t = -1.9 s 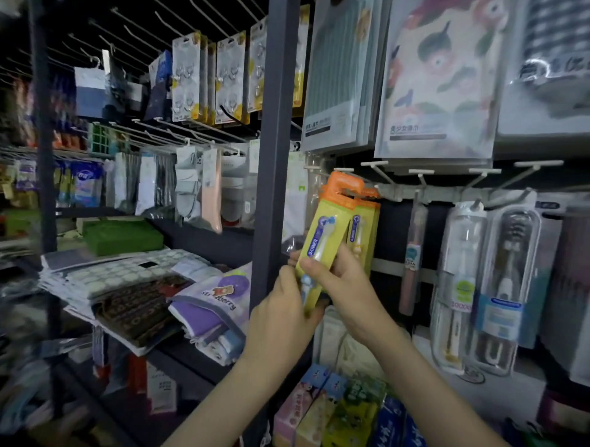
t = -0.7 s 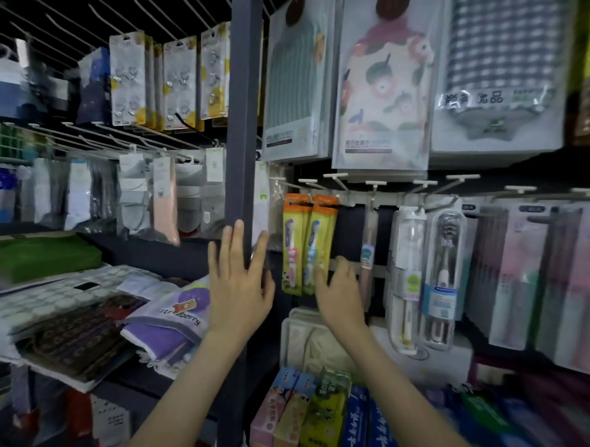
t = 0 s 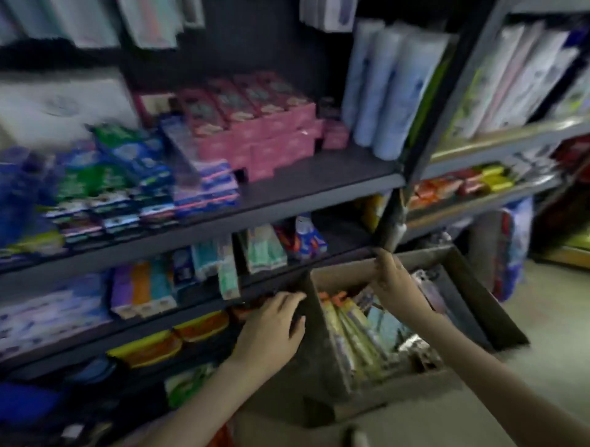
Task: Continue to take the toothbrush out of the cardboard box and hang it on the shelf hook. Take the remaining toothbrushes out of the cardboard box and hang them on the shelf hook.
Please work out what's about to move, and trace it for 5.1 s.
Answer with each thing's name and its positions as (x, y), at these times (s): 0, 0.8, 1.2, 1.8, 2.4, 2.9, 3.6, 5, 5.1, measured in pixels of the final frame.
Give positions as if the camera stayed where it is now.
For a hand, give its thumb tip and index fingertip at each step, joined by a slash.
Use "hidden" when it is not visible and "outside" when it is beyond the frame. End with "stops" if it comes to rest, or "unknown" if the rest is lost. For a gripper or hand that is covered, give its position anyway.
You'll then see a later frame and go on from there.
blue toothbrush in yellow pack: hidden (374, 304) (384, 301) (362, 280) (327, 318) (58, 358) hidden hidden hidden
pink toothbrush in yellow pack: hidden (418, 341) (428, 321) (373, 317) (370, 316) (229, 254) outside outside outside
left hand: (308, 306)/(308, 279) (377, 323)/(360, 296) (388, 324)/(364, 298) (360, 293)/(333, 276) (326, 318)/(298, 306) (115, 322)/(70, 290) unknown
right hand: (371, 279)/(373, 251) (435, 341)/(421, 334) (453, 311)/(431, 303) (381, 320)/(362, 297) (378, 327)/(378, 300) (227, 282)/(241, 238) unknown

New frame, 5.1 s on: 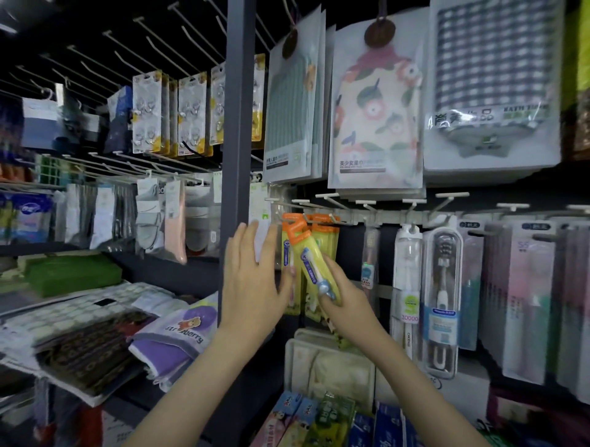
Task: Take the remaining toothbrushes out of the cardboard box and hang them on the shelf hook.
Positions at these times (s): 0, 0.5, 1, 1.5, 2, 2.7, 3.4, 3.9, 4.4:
blue toothbrush in yellow pack: (315, 270) (316, 265) (311, 283) stops
green toothbrush in yellow pack: hidden hidden hidden hidden hidden hidden outside outside (297, 440)
blue toothbrush in yellow pack: hidden hidden hidden hidden hidden hidden hidden outside (398, 398)
left hand: (286, 261)/(269, 227) (263, 289)/(263, 238) outside/(403, 399) unknown
right hand: (320, 288)/(319, 248) (310, 278)/(331, 251) outside/(425, 387) unknown

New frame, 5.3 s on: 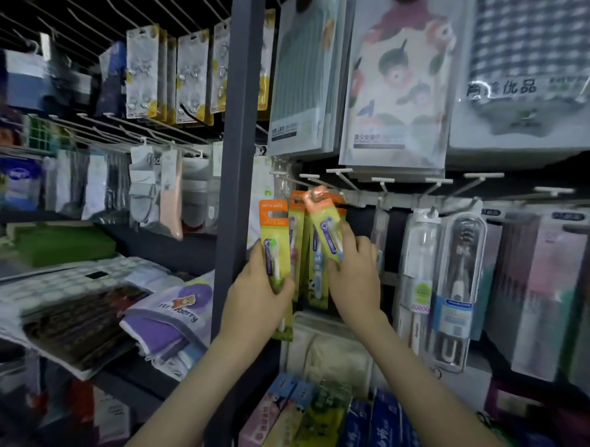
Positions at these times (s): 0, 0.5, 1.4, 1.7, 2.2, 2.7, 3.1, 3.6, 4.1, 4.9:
green toothbrush in yellow pack: (277, 267) (275, 283) (342, 258) (342, 256) (349, 238) (345, 242) (350, 268) hidden hidden hidden
blue toothbrush in yellow pack: (329, 235) (317, 248) (317, 249) (317, 249) (317, 249) (317, 249) (317, 249) hidden hidden hidden
left hand: (291, 269)/(267, 233) (290, 282)/(269, 243) (267, 246)/(267, 209) (266, 243)/(267, 214) (269, 243)/(263, 216) (265, 249)/(260, 221) outside/(372, 403) unknown
right hand: (331, 258)/(339, 221) (310, 249)/(331, 230) (334, 241)/(348, 211) (342, 232)/(366, 212) (350, 238)/(362, 206) (343, 251)/(359, 222) outside/(450, 394) unknown

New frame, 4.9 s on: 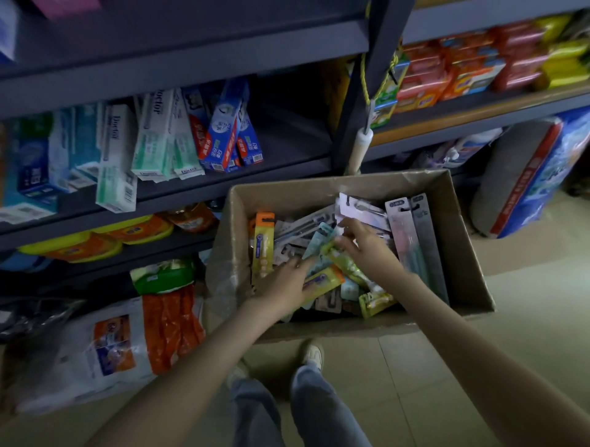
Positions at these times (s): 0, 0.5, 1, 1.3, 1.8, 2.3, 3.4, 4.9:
green toothbrush in yellow pack: (313, 286) (316, 266) (318, 248) (323, 237) (322, 223) (272, 201) (229, 237) outside
yellow toothbrush in yellow pack: hidden hidden hidden hidden hidden hidden (285, 260) outside
left hand: (317, 278)/(316, 250) (318, 279)/(333, 259) (307, 265)/(318, 248) (295, 242)/(304, 220) (301, 257)/(295, 231) (260, 240)/(241, 216) (230, 270)/(203, 253) outside
right hand: (335, 239)/(338, 229) (349, 271)/(352, 263) (363, 261)/(350, 242) (386, 315)/(356, 291) (351, 289)/(341, 280) (316, 258)/(298, 239) (300, 252)/(309, 223) outside

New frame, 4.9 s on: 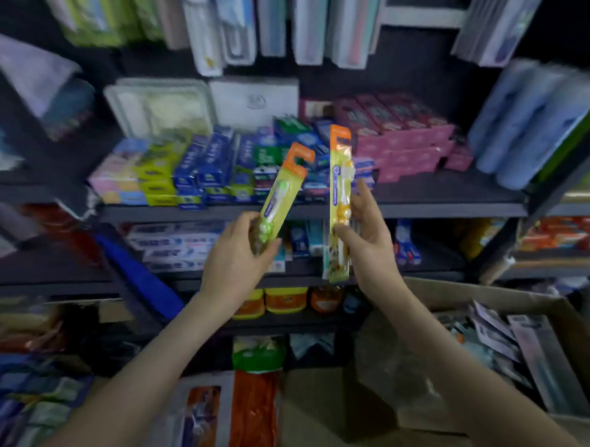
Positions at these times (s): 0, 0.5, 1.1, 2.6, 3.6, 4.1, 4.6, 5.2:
green toothbrush in yellow pack: (279, 203) outside outside outside outside stops
yellow toothbrush in yellow pack: (340, 203) outside outside hidden hidden hidden hidden hidden
green toothbrush in yellow pack: hidden hidden hidden hidden hidden hidden (449, 354) (432, 300)
left hand: (281, 235)/(260, 212) (48, 22)/outside outside outside (86, 49)/(67, 12) (360, 294)/(365, 273) (444, 345)/(442, 332) (432, 323)/(417, 301)
right hand: (337, 227)/(355, 184) (161, 19)/outside outside outside (140, 38)/outside (435, 294)/(447, 262) (456, 358)/(445, 358) (460, 315)/(468, 291)

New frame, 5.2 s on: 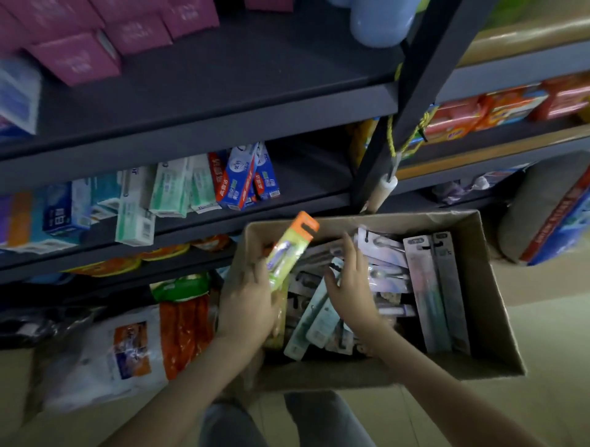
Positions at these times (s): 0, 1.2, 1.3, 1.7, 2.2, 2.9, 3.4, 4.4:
green toothbrush in yellow pack: (285, 256) (177, 271) (134, 280) outside hidden hidden hidden hidden
yellow toothbrush in yellow pack: hidden (256, 261) (195, 274) hidden hidden hidden hidden hidden
left hand: (279, 291)/(263, 263) (182, 303)/(162, 275) (143, 319)/(122, 288) outside unknown
right hand: (326, 267)/(340, 232) (240, 274)/(268, 236) (179, 284)/(208, 234) unknown

